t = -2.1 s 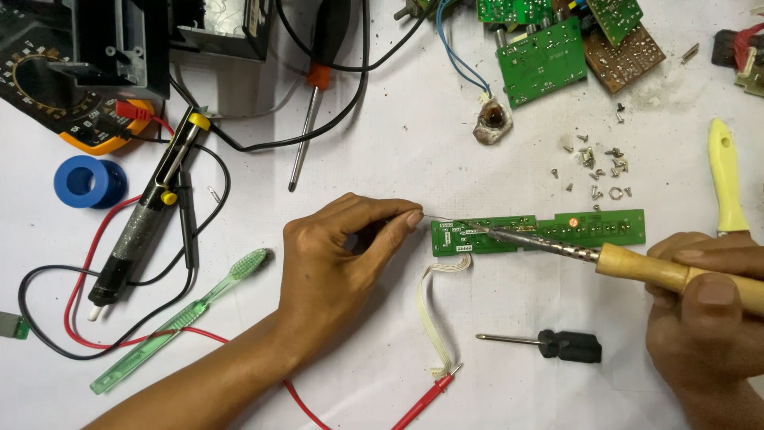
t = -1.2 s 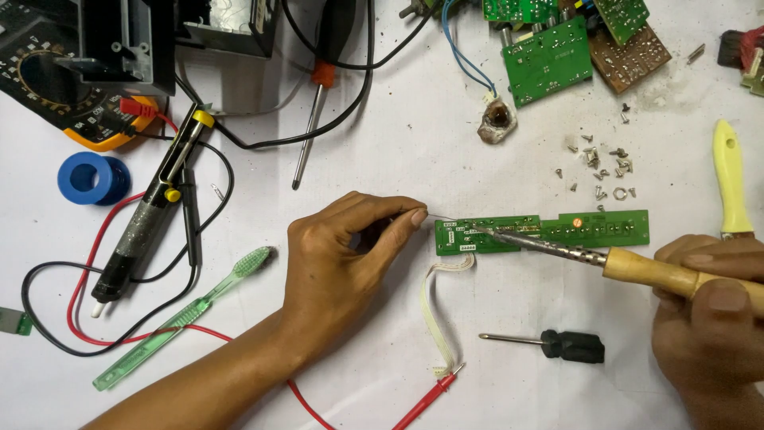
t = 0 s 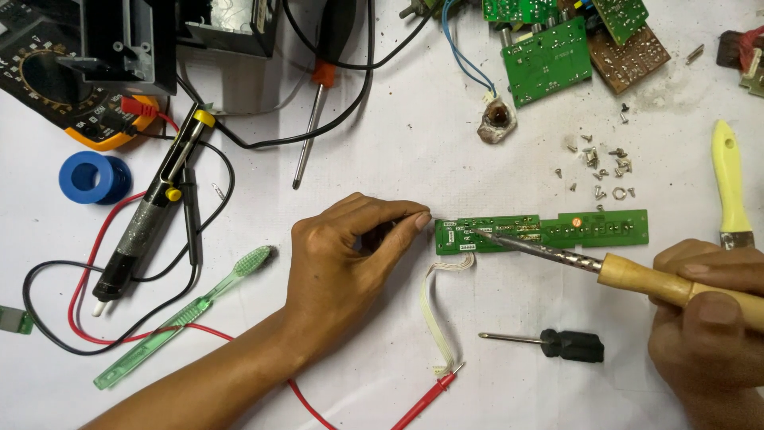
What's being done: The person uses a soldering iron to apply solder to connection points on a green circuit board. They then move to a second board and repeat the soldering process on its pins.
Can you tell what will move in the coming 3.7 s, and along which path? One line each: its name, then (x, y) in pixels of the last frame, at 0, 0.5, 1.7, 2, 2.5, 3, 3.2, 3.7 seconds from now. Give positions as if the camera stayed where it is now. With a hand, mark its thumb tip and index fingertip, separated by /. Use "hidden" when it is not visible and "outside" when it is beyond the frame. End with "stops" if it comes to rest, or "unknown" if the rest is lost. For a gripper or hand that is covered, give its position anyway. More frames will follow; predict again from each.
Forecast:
right hand: (716, 282)/(700, 279) (714, 284)/(696, 281) (708, 293)/(692, 285) (718, 294)/(701, 289) (723, 297)/(704, 287) (714, 291)/(694, 281) (710, 290)/(695, 282) (708, 288)/(693, 278)

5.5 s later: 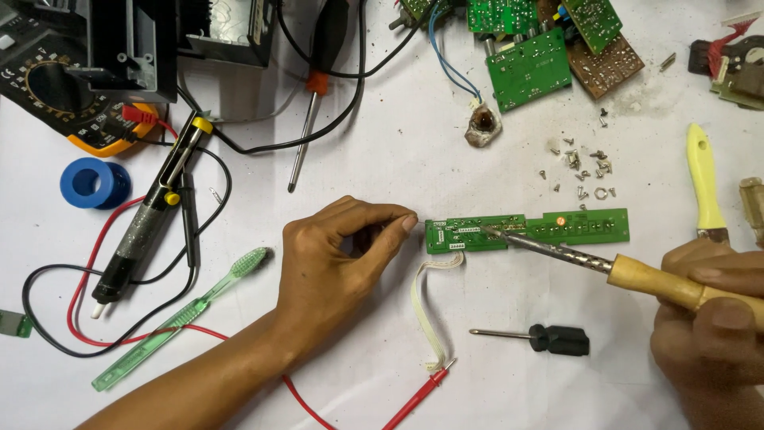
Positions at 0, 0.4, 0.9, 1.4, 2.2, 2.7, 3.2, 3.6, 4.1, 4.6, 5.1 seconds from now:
wooden-handled soldering iron: (627, 272) (627, 273) (615, 278) (611, 283) (596, 284) (594, 283) (593, 283) (591, 284) (603, 290) (599, 288) (592, 289)
right hand: (740, 288)/(701, 296) (731, 290)/(709, 285) (710, 295)/(698, 288) (706, 308)/(693, 291) (683, 311)/(674, 288) (680, 312)/(674, 290) (678, 314)/(677, 289) (672, 314)/(673, 291) (698, 324)/(687, 297) (691, 325)/(683, 296) (673, 318)/(670, 291)

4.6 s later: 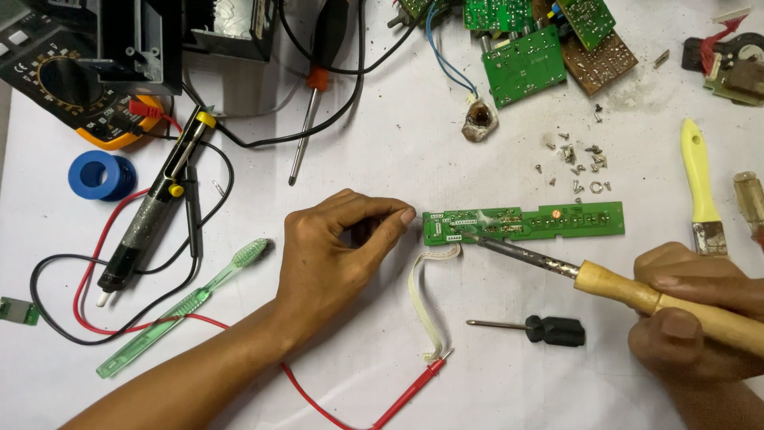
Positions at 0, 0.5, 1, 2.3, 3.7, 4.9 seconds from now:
right hand: (683, 312)/(676, 285) (666, 306)/(663, 280) (661, 308)/(660, 281) (664, 318)/(667, 285) (656, 314)/(661, 278) (657, 310)/(666, 280)

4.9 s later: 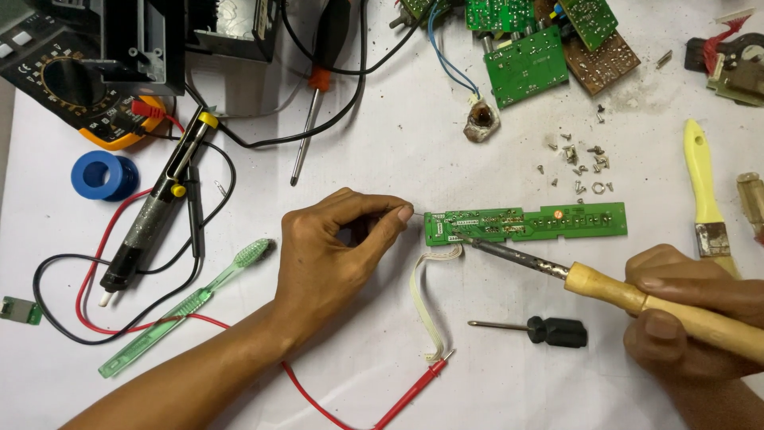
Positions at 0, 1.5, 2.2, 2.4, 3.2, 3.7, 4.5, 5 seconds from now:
wooden-handled soldering iron: (583, 279) (585, 278) (585, 279) (582, 278) (591, 282) (585, 280) (615, 275) (606, 268)
left hand: (406, 212)/(410, 210) (408, 214)/(412, 215) (407, 214)/(412, 215) (408, 214)/(411, 214) (407, 216)/(411, 216) (407, 215)/(412, 215) (399, 216)/(401, 212) (391, 216)/(392, 216)
right hand: (659, 312)/(668, 282) (668, 314)/(670, 284) (662, 313)/(663, 279) (658, 312)/(661, 278) (664, 311)/(662, 282) (667, 311)/(664, 285) (709, 292)/(700, 285) (696, 297)/(693, 272)

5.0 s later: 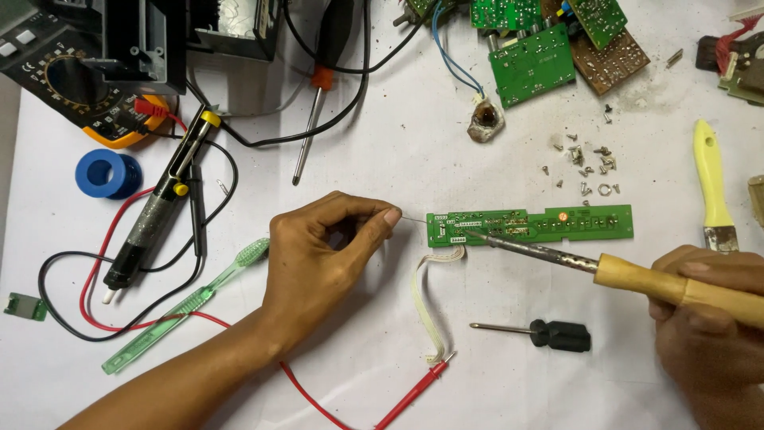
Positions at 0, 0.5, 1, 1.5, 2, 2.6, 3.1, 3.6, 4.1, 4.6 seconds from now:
wooden-handled soldering iron: (612, 271) (672, 232) outside outside outside outside outside outside outside (743, 87)
piece of solder wire: (415, 220) (418, 219) (418, 220) (418, 215) (402, 206) (400, 213) (433, 275) (383, 222) (379, 207) (393, 185)
long green circuit board with ribbon cable: (529, 226) (529, 226) (529, 226) (529, 226) (529, 226) (529, 226) (532, 228) (497, 233) stops
left hand: (393, 217)/(395, 216) (394, 218)/(397, 214) (389, 219)/(393, 211) (388, 216)/(392, 208) (367, 198)/(372, 193) (359, 208)/(363, 213) (398, 251)/(392, 257) (362, 214)/(361, 218) (350, 200)/(352, 204) (360, 194)/(359, 202)
right hand: (705, 302)/(701, 276) outside/(742, 233) outside outside outside outside outside outside unknown

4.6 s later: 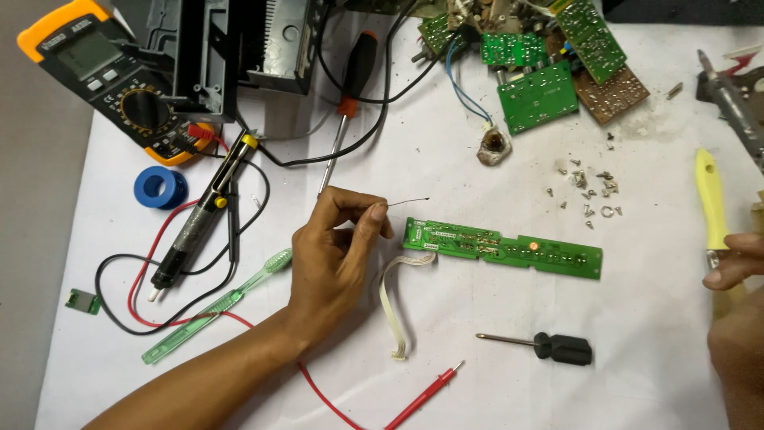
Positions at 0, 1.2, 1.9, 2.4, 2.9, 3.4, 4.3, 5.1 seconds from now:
wooden-handled soldering iron: (740, 117) (729, 188) (627, 289) (582, 294) (556, 293) (549, 293) (545, 294) (555, 292)
piece of solder wire: (408, 201) (407, 210) (416, 220) stops
left hand: (379, 208)/(377, 215) (375, 204)/(380, 200) (400, 217)/(391, 212) stops
right hand: outside/(732, 263) (757, 274)/(725, 231) (675, 300)/(665, 314) (656, 332)/(647, 305) (632, 351)/(612, 309) (617, 349)/(602, 306) (611, 354)/(594, 302) (622, 345)/(607, 310)

